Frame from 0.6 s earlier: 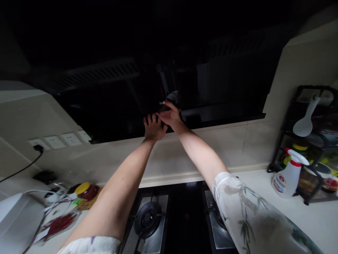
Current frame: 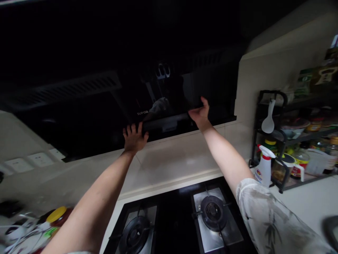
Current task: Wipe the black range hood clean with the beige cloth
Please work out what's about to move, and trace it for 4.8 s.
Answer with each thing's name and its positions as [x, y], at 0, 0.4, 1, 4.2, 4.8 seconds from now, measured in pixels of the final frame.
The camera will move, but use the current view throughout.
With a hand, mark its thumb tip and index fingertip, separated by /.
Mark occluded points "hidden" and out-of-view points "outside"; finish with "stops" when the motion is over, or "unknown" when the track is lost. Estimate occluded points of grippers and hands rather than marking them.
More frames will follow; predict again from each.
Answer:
beige cloth: hidden hidden [169, 117] hidden [199, 115]
right hand: [201, 96]/[196, 94] [210, 94]/[206, 92] [164, 108]/[165, 107] [164, 104]/[158, 107] [202, 118]/[201, 118]

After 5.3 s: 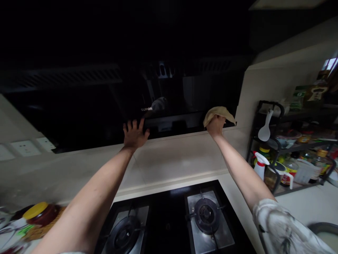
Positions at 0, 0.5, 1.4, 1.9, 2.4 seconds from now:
beige cloth: [219, 114] [171, 119] [215, 112] [166, 119] [145, 122]
right hand: [209, 119]/[210, 118] [161, 117]/[164, 120] [208, 114]/[208, 113] [161, 121]/[160, 122] [146, 124]/[146, 127]

